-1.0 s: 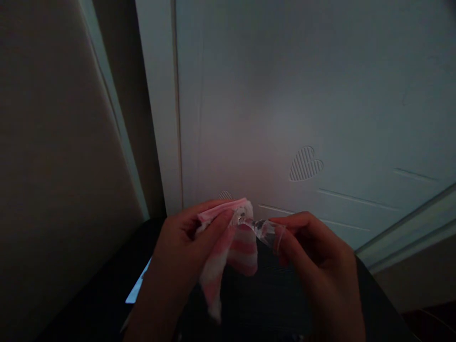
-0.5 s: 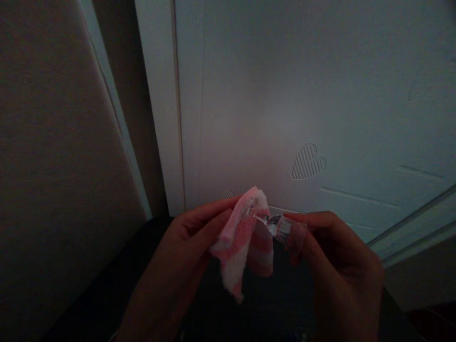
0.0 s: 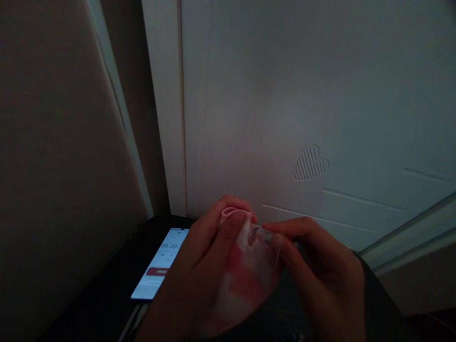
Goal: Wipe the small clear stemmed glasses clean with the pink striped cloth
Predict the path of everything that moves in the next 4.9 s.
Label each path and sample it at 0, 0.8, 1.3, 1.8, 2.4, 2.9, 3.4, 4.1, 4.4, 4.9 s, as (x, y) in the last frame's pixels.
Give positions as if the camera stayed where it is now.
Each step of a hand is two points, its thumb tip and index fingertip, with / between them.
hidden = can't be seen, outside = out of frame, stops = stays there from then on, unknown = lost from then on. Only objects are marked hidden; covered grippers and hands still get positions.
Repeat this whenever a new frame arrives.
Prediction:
small clear stemmed glass: (262, 241) (253, 260) (246, 276) (245, 252) (272, 259) (295, 264) (311, 250) (290, 276) (301, 243) (308, 277)
pink and white striped cloth: (241, 274) (232, 265) (257, 268) (250, 255) (264, 251) (284, 263) (306, 242) (285, 276) (291, 241) (295, 277)
right hand: (272, 241)/(266, 241) (266, 236)/(265, 248) (294, 235)/(283, 256) (260, 253)/(259, 241) (297, 220)/(273, 246) (293, 244)/(290, 268) (311, 228)/(322, 246) (331, 265)/(305, 278) (323, 222)/(298, 235) (339, 259)/(312, 271)

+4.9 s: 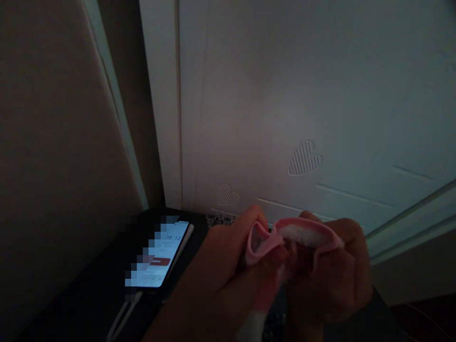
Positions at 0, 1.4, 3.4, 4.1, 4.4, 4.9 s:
small clear stemmed glass: (294, 255) (279, 242) (242, 200) (267, 218) (265, 210) (258, 215)
pink and white striped cloth: (282, 255) (261, 249) (260, 232) (265, 239) (258, 221) (248, 229)
left hand: (289, 239)/(269, 271) (267, 225)/(255, 248) (227, 192)/(223, 211) (250, 215)/(245, 227) (244, 224)/(243, 226) (242, 223)/(240, 229)
right hand: (322, 239)/(297, 250) (299, 223)/(274, 230) (343, 214)/(268, 216) (271, 219)/(277, 226) (270, 219)/(265, 214) (255, 235)/(257, 231)

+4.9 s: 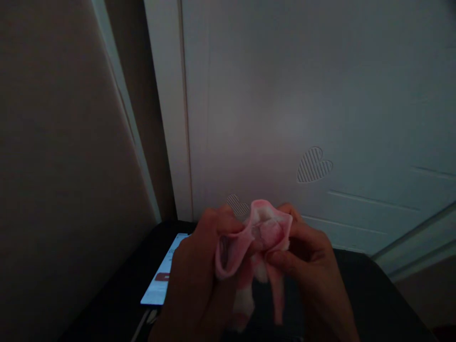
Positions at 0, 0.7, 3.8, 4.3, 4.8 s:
small clear stemmed glass: (266, 235) (282, 233) (297, 243) (292, 236) (288, 229)
pink and white striped cloth: (256, 251) (270, 251) (277, 269) (279, 273) (281, 255)
left hand: (250, 244)/(248, 253) (263, 248)/(259, 250) (275, 251)/(268, 248) (278, 260)/(274, 265) (279, 273)/(275, 243)
right hand: (264, 256)/(266, 251) (282, 243)/(285, 243) (319, 238)/(296, 224) unknown

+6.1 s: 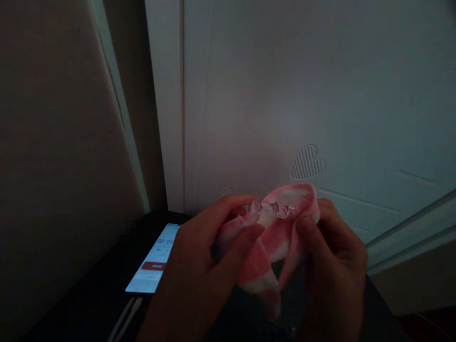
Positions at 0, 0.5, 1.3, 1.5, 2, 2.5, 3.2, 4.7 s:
small clear stemmed glass: (275, 210) (279, 217) (280, 219) (281, 219) (275, 221) (273, 220) (271, 223) (265, 219)
pink and white striped cloth: (271, 242) (275, 252) (276, 251) (276, 253) (275, 253) (271, 252) (275, 253) (276, 247)
left hand: (255, 222)/(256, 209) (258, 232)/(260, 214) (262, 232)/(263, 206) (259, 236)/(268, 218) (256, 226)/(261, 229) (257, 222)/(258, 226) (256, 225)/(256, 227) (251, 222)/(254, 216)
right hand: (297, 220)/(293, 225) (303, 222)/(299, 232) (308, 224)/(302, 234) (306, 223)/(301, 232) (303, 227)/(301, 239) (301, 230)/(300, 239) (309, 236)/(308, 242) (322, 224)/(309, 208)

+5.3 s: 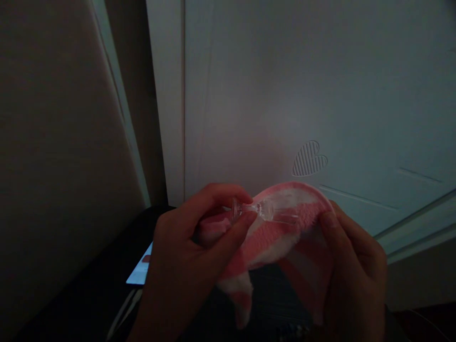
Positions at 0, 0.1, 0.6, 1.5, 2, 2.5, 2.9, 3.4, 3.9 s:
small clear stemmed glass: (266, 210) (263, 208) (264, 207) (260, 211) (263, 209) (265, 210) (262, 211) (256, 208) (243, 204)
pink and white striped cloth: (276, 241) (274, 240) (275, 240) (264, 261) (257, 244) (262, 249) (264, 253) (260, 250) (264, 246)
left hand: (249, 212)/(250, 210) (249, 213)/(248, 212) (248, 217)/(253, 211) (243, 209)/(249, 196) (247, 217)/(249, 197) (249, 218)/(251, 201) (246, 218)/(249, 214) (250, 215)/(246, 221) (237, 210)/(243, 210)
right hand: (318, 223)/(305, 208) (315, 224)/(304, 209) (311, 220)/(297, 208) (297, 225)/(279, 218) (275, 227)/(275, 212) (281, 225)/(283, 211) (281, 224)/(287, 223) (277, 220)/(279, 218) (284, 217)/(282, 194)

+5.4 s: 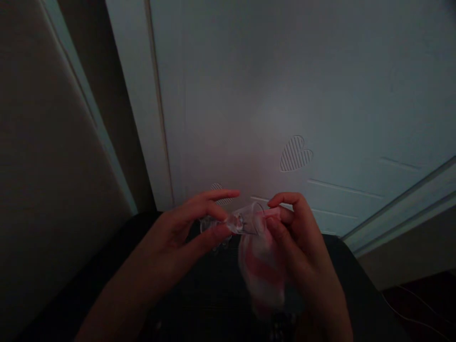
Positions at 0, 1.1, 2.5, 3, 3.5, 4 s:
small clear stemmed glass: (237, 223) (211, 195) (243, 221) (237, 228) (236, 220) (237, 235)
pink and white striped cloth: (261, 258) (258, 222) (254, 242) (254, 255) (264, 265) (268, 281)
left hand: (235, 223)/(233, 234) (213, 200)/(216, 206) (233, 228)/(241, 232) (230, 230)/(235, 240) (237, 225)/(230, 229) (240, 244)/(245, 229)
right hand: (271, 220)/(270, 209) (289, 207)/(284, 212) (263, 237)/(261, 224) (260, 245)/(252, 226) (257, 237)/(245, 217) (267, 251)/(257, 240)

